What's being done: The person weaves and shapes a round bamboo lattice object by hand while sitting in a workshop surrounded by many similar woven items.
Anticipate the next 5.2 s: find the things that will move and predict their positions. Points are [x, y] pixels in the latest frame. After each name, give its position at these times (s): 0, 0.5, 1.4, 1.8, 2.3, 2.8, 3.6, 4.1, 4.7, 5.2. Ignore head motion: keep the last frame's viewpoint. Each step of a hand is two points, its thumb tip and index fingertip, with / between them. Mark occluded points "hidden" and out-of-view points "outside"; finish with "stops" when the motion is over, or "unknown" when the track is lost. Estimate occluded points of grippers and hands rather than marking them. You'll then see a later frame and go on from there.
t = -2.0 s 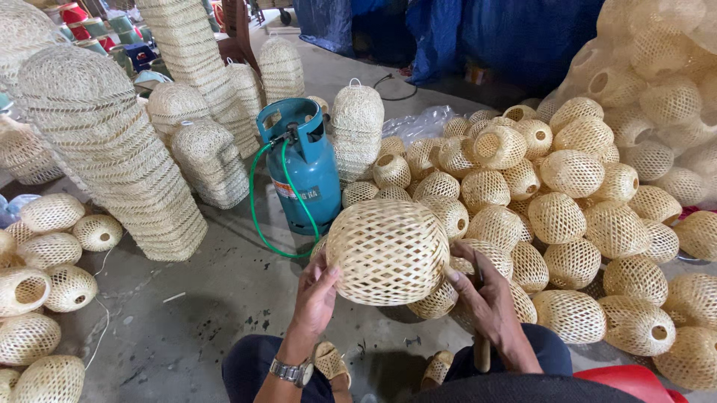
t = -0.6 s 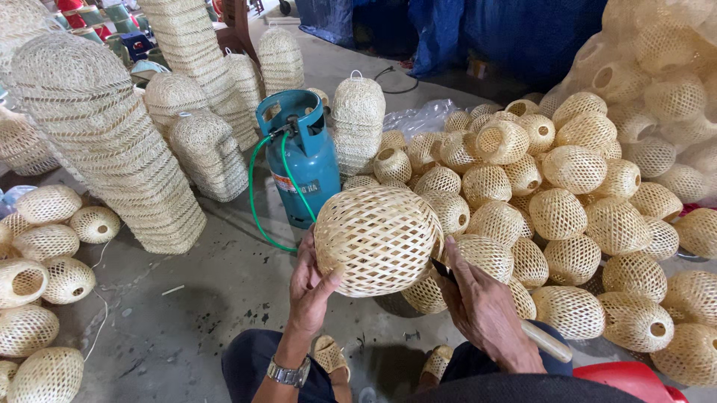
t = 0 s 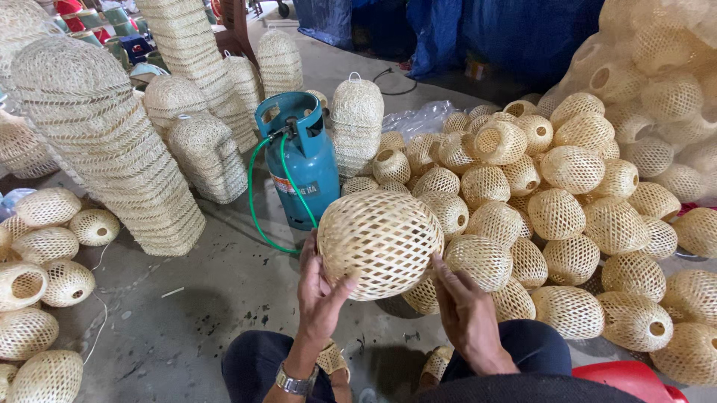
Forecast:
round woven bamboo lampshade: [380, 244] [369, 237] [373, 246] [379, 256] [381, 258] [383, 262] [385, 261] [386, 245] [387, 240] [389, 236]
wooden-handled knife: [468, 284] [471, 335] [448, 298] [446, 288] [441, 294] [441, 296] [432, 301] [461, 311] [464, 309] [466, 304]
left hand: [354, 276]/[330, 231] [363, 274]/[336, 243] [331, 263]/[325, 233] [341, 259]/[340, 236] [345, 254]/[346, 235] [354, 252]/[354, 247] [366, 257]/[345, 258] [344, 266]/[328, 225] [340, 256]/[339, 231] [347, 264]/[338, 227]
right hand: [437, 282]/[433, 259] [416, 306]/[406, 282] [412, 295]/[415, 264] [411, 292]/[404, 272] [408, 294]/[400, 271] [407, 291]/[406, 278] [399, 299]/[395, 279] [440, 270]/[437, 249] [433, 281]/[435, 252] [449, 268]/[448, 242]

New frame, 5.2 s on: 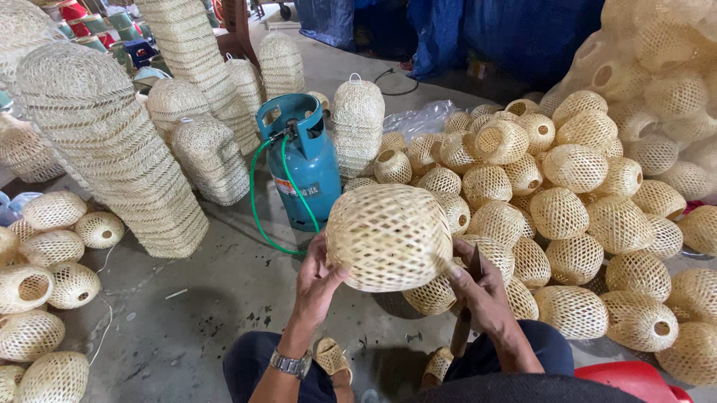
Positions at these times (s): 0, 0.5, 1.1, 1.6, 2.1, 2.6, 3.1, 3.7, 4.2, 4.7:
round woven bamboo lampshade: [389, 237] [395, 242] [384, 240] [386, 246] [384, 250] [384, 252] [377, 270] [369, 291] [352, 246] [360, 250]
wooden-handled knife: [467, 305] [469, 302] [474, 300] [491, 310] [491, 314] [484, 309] [495, 306] [510, 293] [471, 304] [447, 304]
left hand: [346, 265]/[337, 229] [347, 252]/[347, 231] [335, 256]/[339, 240] [334, 258]/[339, 255] [331, 264]/[339, 248] [334, 267]/[341, 248] [318, 247]/[337, 244] [328, 232]/[344, 238] [292, 231]/[314, 222] [301, 262]/[313, 238]
right hand: [449, 269]/[449, 243] [446, 267]/[442, 248] [462, 281]/[457, 251] [436, 291]/[446, 245] [440, 291]/[432, 260] [458, 275]/[450, 254] [443, 305]/[424, 261] [439, 317]/[398, 307] [447, 302]/[438, 270] [409, 300]/[414, 269]

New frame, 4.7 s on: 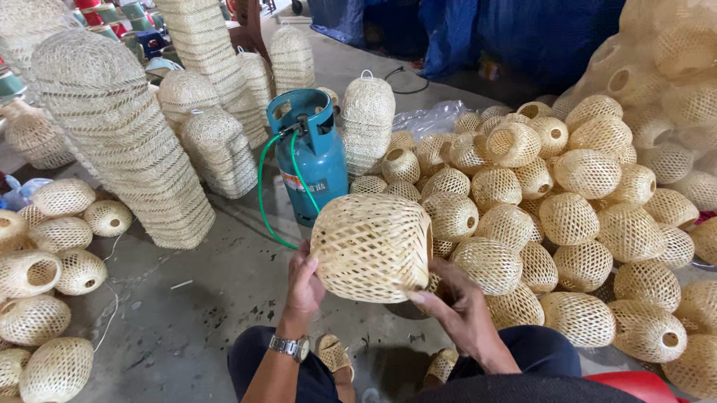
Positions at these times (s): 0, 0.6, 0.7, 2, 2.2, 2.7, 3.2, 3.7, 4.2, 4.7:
round woven bamboo lampshade: [371, 247] [379, 248] [379, 243] [378, 242] [377, 242] [377, 249] [367, 239] [379, 246] [382, 248] [386, 254]
wooden-handled knife: [457, 305] [454, 307] [463, 314] [488, 308] [487, 308] [485, 301] [485, 331] [462, 310] stops
left hand: [313, 258]/[324, 234] [316, 250]/[335, 230] [318, 249]/[334, 232] [322, 251]/[328, 243] [322, 252]/[328, 244] [320, 254]/[327, 247] [316, 258]/[318, 244] [333, 271]/[327, 241] [335, 269]/[332, 240] [342, 277]/[336, 242]
right hand: [420, 299]/[424, 269] [416, 310]/[411, 286] [440, 278]/[435, 255] [419, 296]/[429, 248] [418, 295]/[426, 249] [463, 268]/[460, 248] [429, 308]/[424, 272] [428, 268]/[441, 237] [426, 273]/[427, 254] [431, 272]/[432, 259]

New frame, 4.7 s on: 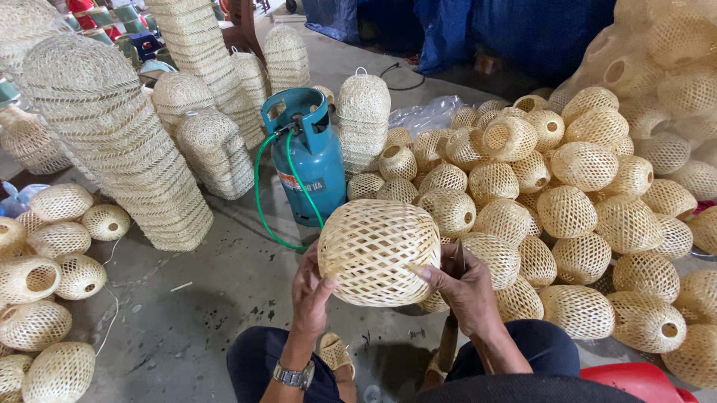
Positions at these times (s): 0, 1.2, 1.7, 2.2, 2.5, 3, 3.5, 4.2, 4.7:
round woven bamboo lampshade: [379, 253] [383, 252] [391, 250] [393, 249] [401, 244] [397, 243] [386, 247] [387, 257] [386, 258]
wooden-handled knife: [455, 310] [462, 313] [464, 308] [468, 309] [468, 304] [469, 303] [480, 292] [449, 283] [447, 290]
left hand: [334, 277]/[328, 242] [333, 275]/[335, 245] [343, 262]/[345, 242] [352, 264]/[341, 234] [353, 273]/[350, 233] [362, 269]/[347, 236] [347, 266]/[334, 232] [352, 272]/[340, 240] [358, 273]/[339, 235]
right hand: [423, 270]/[425, 256] [426, 285]/[429, 273] [437, 274]/[441, 270] [456, 263]/[446, 262] [460, 267]/[453, 263] [454, 264]/[445, 256] [444, 275]/[458, 247] [415, 288]/[413, 272] [414, 290]/[412, 270]

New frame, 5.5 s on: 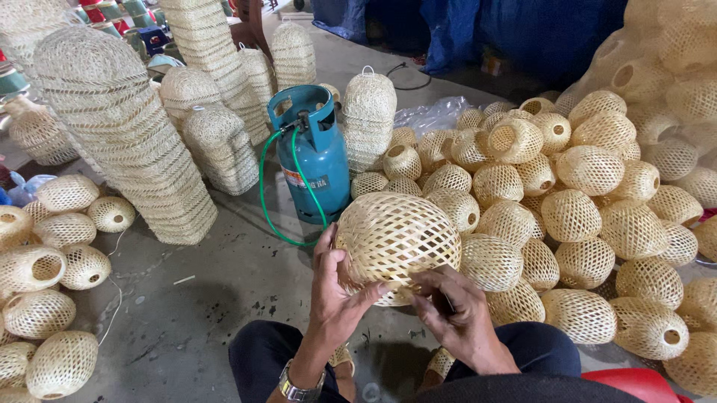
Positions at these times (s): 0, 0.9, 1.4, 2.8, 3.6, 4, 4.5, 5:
round woven bamboo lampshade: [398, 247] [392, 252] [391, 251] [395, 260] [391, 262] stops
wooden-handled knife: [446, 305] [441, 299] hidden [462, 288] [460, 288] [469, 284] [466, 289] [458, 289]
left hand: [386, 283]/[348, 243] [384, 291]/[347, 249] [377, 291]/[346, 259] [357, 273]/[344, 239] [349, 266]/[341, 238] [346, 262]/[343, 244] [350, 260]/[342, 245] [363, 262]/[344, 243]
right hand: [414, 302]/[413, 280] [414, 287]/[418, 274] [426, 286]/[429, 262] [426, 292]/[419, 278] [435, 289]/[424, 271] [428, 296]/[417, 266] [422, 294]/[414, 269] [415, 298]/[401, 272]

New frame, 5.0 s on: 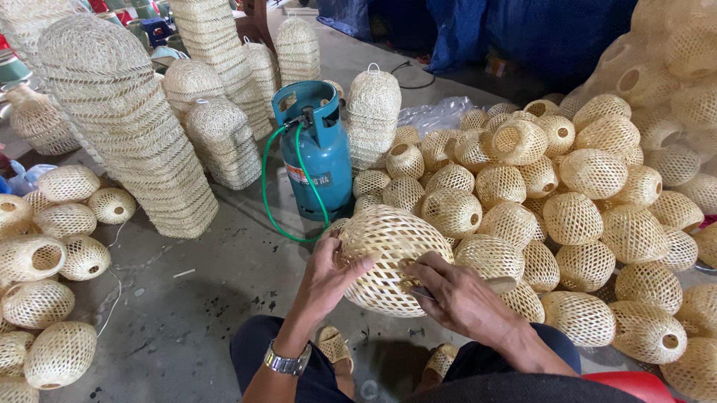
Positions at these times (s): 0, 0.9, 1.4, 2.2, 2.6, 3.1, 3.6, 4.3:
round woven bamboo lampshade: [394, 260] [395, 254] [402, 249] [399, 245] [403, 242] [402, 242] [403, 247] [405, 250]
wooden-handled knife: [464, 289] [475, 281] [477, 317] [470, 311] [471, 308] [474, 314] stops
left hand: [369, 259]/[350, 240] [358, 260]/[340, 230] [358, 272]/[347, 228] [355, 263]/[346, 233] [359, 274]/[348, 232] [362, 283]/[348, 230] [349, 257]/[351, 242] [351, 268]/[350, 232]
right hand: [420, 297]/[407, 271] [446, 272]/[453, 260] [454, 281]/[451, 266] [454, 258]/[449, 274] [450, 272]/[460, 284] [461, 269]/[459, 275] [450, 285]/[452, 278] [457, 276]/[455, 266]

